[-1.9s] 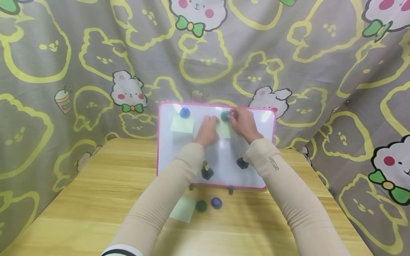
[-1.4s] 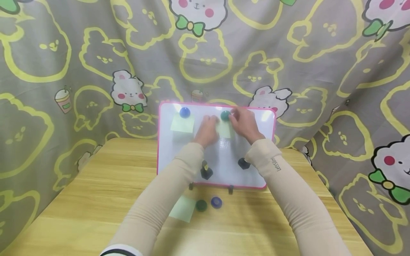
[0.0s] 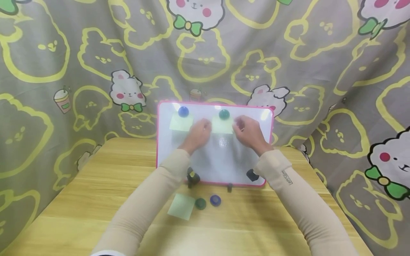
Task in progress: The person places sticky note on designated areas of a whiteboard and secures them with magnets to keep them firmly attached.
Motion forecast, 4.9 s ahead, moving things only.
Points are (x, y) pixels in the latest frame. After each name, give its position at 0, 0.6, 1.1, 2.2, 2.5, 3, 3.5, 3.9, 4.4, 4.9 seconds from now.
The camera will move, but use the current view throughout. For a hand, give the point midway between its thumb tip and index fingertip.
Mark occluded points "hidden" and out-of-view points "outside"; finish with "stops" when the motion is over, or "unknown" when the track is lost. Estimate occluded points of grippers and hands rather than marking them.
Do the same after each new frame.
left hand: (211, 123) (203, 135) (197, 146) (188, 181) (185, 188) (183, 199) (180, 205) (176, 200) (172, 197) (174, 195)
right hand: (235, 123) (233, 136) (228, 147) (220, 182) (218, 190) (217, 195) (217, 201) (219, 203) stops

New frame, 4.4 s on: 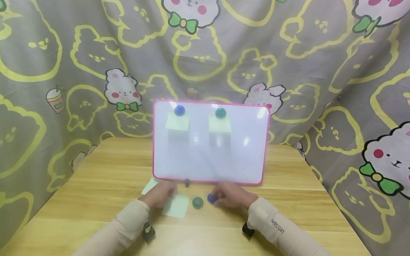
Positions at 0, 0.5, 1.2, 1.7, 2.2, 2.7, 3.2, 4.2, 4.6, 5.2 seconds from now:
pale green sticky note: (176, 206) (178, 202) (180, 197) (181, 193) (182, 190) (180, 189) (181, 185) (187, 178) (191, 175) (200, 171)
round blue magnet: (212, 198) (213, 198) (211, 194) (212, 196) (212, 196) (212, 195) (213, 192) (218, 186) (221, 182) (226, 177)
left hand: (169, 196) (171, 194) (172, 194) (172, 190) (172, 189) (173, 188) (174, 183) (180, 176) (184, 174) (193, 170)
right hand: (214, 203) (215, 203) (215, 203) (215, 201) (215, 201) (211, 199) (213, 193) (219, 186) (223, 183) (228, 176)

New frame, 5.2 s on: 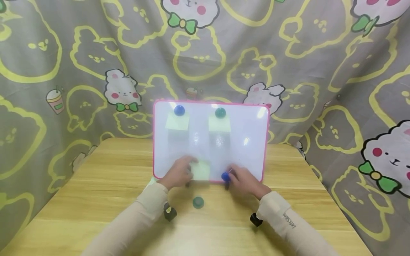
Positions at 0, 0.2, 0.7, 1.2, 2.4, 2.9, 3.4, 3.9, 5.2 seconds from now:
pale green sticky note: (201, 171) (204, 169) (212, 166) (220, 163) (238, 151) (242, 146) (248, 139) (252, 136) (253, 126)
round blue magnet: (226, 176) (228, 174) (235, 169) (241, 164) (251, 151) (254, 145) (257, 138) (256, 133) (256, 119)
left hand: (193, 170) (197, 168) (205, 165) (214, 161) (232, 152) (236, 147) (242, 142) (246, 138) (249, 125)
right hand: (228, 175) (231, 174) (238, 169) (244, 164) (255, 153) (259, 145) (261, 137) (261, 132) (261, 117)

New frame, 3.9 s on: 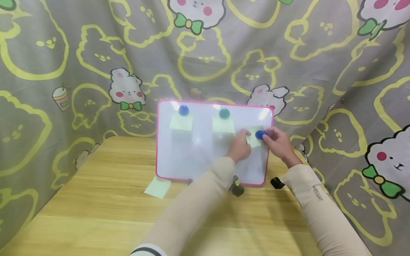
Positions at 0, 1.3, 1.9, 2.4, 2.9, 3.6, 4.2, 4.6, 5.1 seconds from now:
pale green sticky note: (256, 137) (257, 128) stops
round blue magnet: (260, 134) (260, 120) stops
left hand: (249, 140) (253, 126) (252, 130) (252, 132) (252, 132) (252, 132) (254, 134) (252, 138) (239, 143)
right hand: (265, 133) (265, 119) (263, 115) (264, 115) (264, 115) (264, 117) (264, 120) (262, 122) (257, 129)

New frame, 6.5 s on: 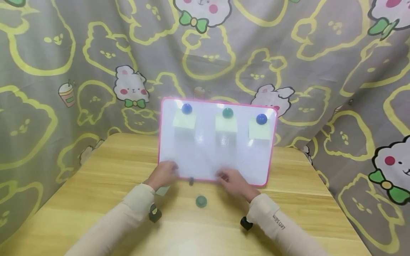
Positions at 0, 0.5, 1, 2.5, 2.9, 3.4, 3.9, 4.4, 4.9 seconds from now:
pale green sticky note: (162, 189) (162, 189) (162, 183) (159, 187) (160, 186) (160, 186) (164, 185) (166, 181) (169, 179)
round green magnet: (201, 201) (201, 201) (201, 201) (205, 200) (206, 197) (208, 192) (209, 189) (210, 186) (209, 181)
left hand: (177, 174) (160, 184) (158, 188) (153, 186) (151, 186) (153, 183) (154, 183) (158, 179) (160, 177)
right hand: (217, 179) (205, 196) (206, 203) (208, 202) (207, 199) (209, 194) (210, 191) (210, 188) (210, 182)

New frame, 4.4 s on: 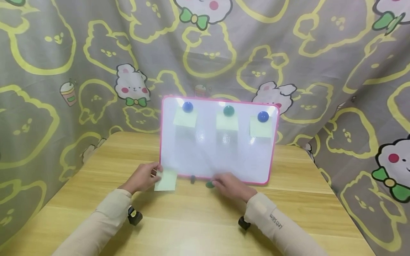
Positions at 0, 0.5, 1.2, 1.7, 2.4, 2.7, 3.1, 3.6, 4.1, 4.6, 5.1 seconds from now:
pale green sticky note: (166, 180) (169, 177) (171, 170) (174, 166) (180, 158) (183, 156) (185, 153) stops
round green magnet: (211, 184) (211, 179) (210, 171) (210, 166) (207, 159) (205, 157) (204, 156) (200, 153) (196, 149) (191, 149) (187, 145)
left hand: (159, 177) (162, 175) (164, 166) (167, 163) (173, 155) (175, 152) (177, 149) stops
right hand: (211, 186) (211, 180) (211, 172) (212, 168) (209, 159) (208, 158) (207, 156) (201, 154) (198, 151) (193, 150) (189, 147)

